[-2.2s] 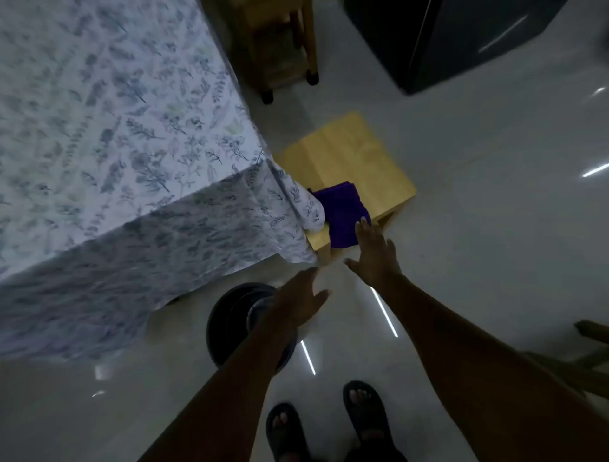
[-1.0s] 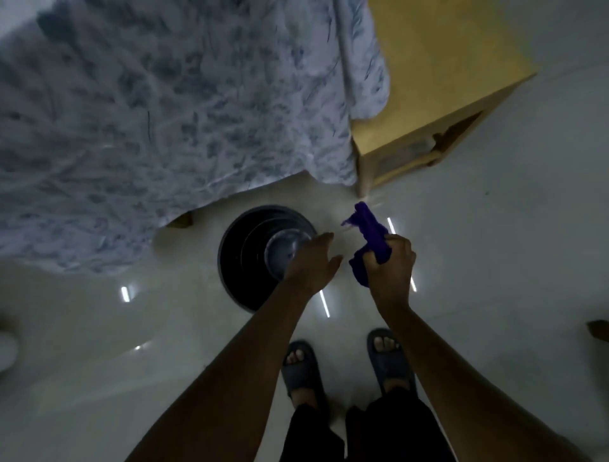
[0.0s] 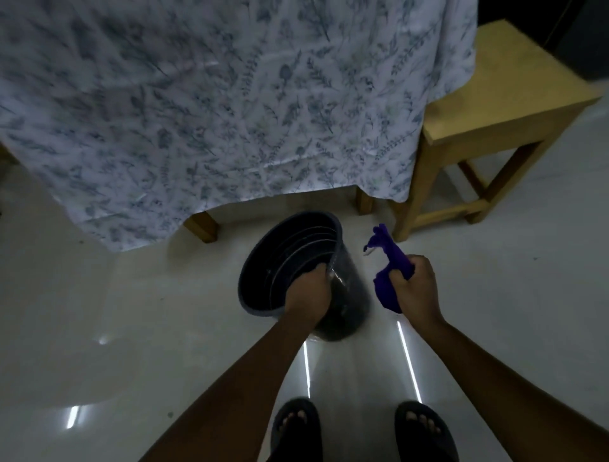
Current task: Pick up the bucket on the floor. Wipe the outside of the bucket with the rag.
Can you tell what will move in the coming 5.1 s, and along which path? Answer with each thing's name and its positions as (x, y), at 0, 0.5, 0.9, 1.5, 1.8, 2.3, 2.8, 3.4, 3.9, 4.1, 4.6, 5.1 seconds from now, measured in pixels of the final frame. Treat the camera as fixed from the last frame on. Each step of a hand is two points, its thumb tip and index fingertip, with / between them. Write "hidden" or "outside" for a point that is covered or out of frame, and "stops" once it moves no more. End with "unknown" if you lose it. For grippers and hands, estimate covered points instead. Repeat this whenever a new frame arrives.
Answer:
purple rag: (392, 268) (341, 272) (349, 283) (339, 281) (356, 283) (349, 289) (348, 281) (344, 275) (347, 276) (347, 292) (348, 273) (348, 279)
black plastic bucket: (303, 276) (337, 307) (339, 309) (340, 307) (340, 312) (341, 314) (340, 314) (341, 308) (340, 309) (342, 304) (339, 302) (344, 298)
left hand: (329, 271)/(327, 273) (304, 268)/(306, 276) (302, 272)/(303, 282) (305, 265)/(305, 277) (305, 265)/(304, 280) (306, 267)/(304, 282) (312, 258)/(307, 274) (312, 255)/(312, 263) (309, 255)/(308, 267) (310, 252)/(309, 263) (313, 253)/(311, 259) (313, 257)/(312, 266)
right hand: (391, 273)/(397, 263) (329, 289)/(338, 265) (340, 293)/(342, 271) (328, 292)/(330, 271) (344, 296)/(349, 277) (338, 300)/(341, 278) (336, 289)/(341, 268) (338, 278)/(337, 261) (347, 262)/(347, 251) (336, 305)/(336, 282) (338, 278)/(341, 259) (333, 293)/(337, 267)

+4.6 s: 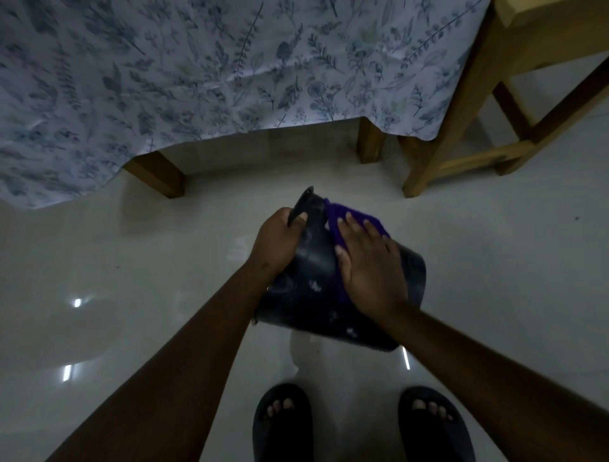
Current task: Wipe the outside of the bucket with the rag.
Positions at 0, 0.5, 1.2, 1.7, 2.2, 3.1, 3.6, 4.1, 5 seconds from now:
purple rag: (355, 240) (355, 249) (361, 257) (363, 270) (351, 269) (356, 266) (354, 240) (366, 263) (363, 252)
black plastic bucket: (338, 275) (345, 271) (338, 278) (338, 273) (339, 272) (341, 276) (338, 278) (346, 267) (347, 264)
left hand: (304, 211)/(302, 220) (305, 217)/(303, 230) (298, 218)/(296, 233) (300, 211)/(297, 227) (299, 208)/(296, 225) (309, 209)/(304, 220) (307, 208)/(303, 220) (309, 209)/(305, 227) (314, 202)/(310, 218)
right hand: (340, 247)/(344, 220) (332, 267)/(338, 232) (337, 272)/(346, 238) (335, 289)/(346, 253) (327, 290)/(329, 253) (335, 275)/(338, 241) (332, 243)/(343, 217) (339, 277)/(350, 241) (334, 264)/(347, 231)

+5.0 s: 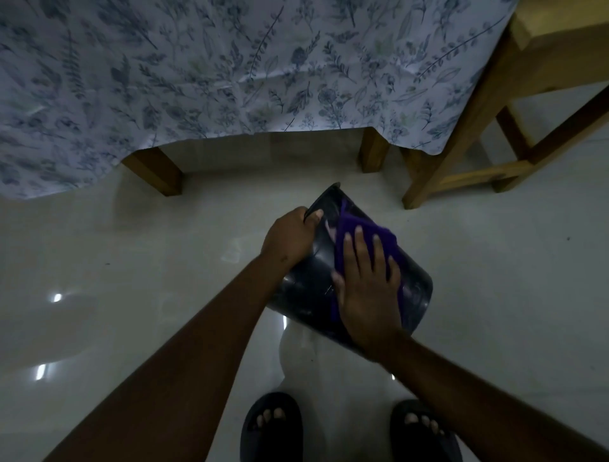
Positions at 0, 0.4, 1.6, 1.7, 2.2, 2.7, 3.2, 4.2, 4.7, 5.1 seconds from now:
purple rag: (365, 261) (378, 250) (365, 234) (361, 238) (360, 245) (371, 260) (365, 253) (368, 257) (361, 247) (363, 251)
black plastic bucket: (348, 272) (349, 268) (349, 272) (348, 273) (341, 282) (338, 283) (335, 284) (338, 278) (347, 270) (346, 267)
left hand: (318, 208)/(314, 224) (313, 212)/(305, 228) (314, 230)/(312, 232) (303, 241)/(299, 244) (310, 218)/(303, 232) (307, 217)/(300, 231) (301, 240)/(293, 247) (315, 213)/(306, 222) (311, 220)/(308, 229) (310, 216)/(306, 222)
right hand: (336, 272)/(350, 239) (357, 261)/(365, 230) (365, 218)/(370, 203) (361, 222)/(367, 205) (356, 237)/(367, 218) (345, 269)/(358, 240) (350, 256)/(359, 229) (342, 269)/(351, 237) (334, 260)/(344, 226) (334, 265)/(344, 230)

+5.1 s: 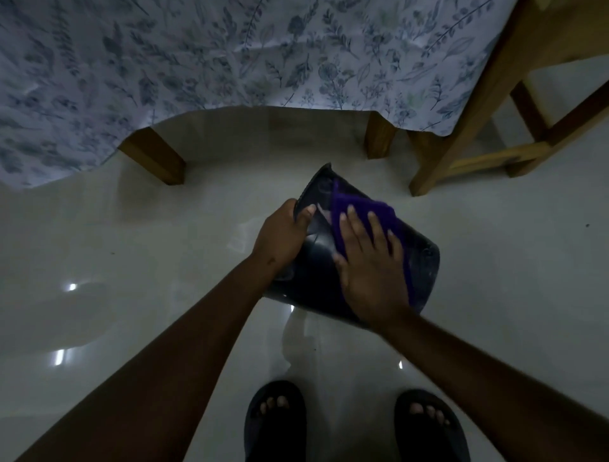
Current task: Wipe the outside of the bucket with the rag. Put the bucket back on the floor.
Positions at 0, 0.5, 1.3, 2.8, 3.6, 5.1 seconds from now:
purple rag: (366, 238) (360, 239) (367, 249) (356, 227) (363, 222) outside
black plastic bucket: (349, 255) (342, 267) (351, 255) (345, 267) (302, 235) (355, 261)
left hand: (311, 202)/(308, 209) (322, 193)/(317, 205) (319, 188)/(313, 203) (306, 206)/(308, 216) (309, 208)/(303, 211) (526, 100)/(494, 113)
right hand: (336, 253)/(347, 217) (340, 236)/(350, 207) (337, 260)/(347, 224) (346, 208)/(352, 190) (375, 201)/(370, 192) outside

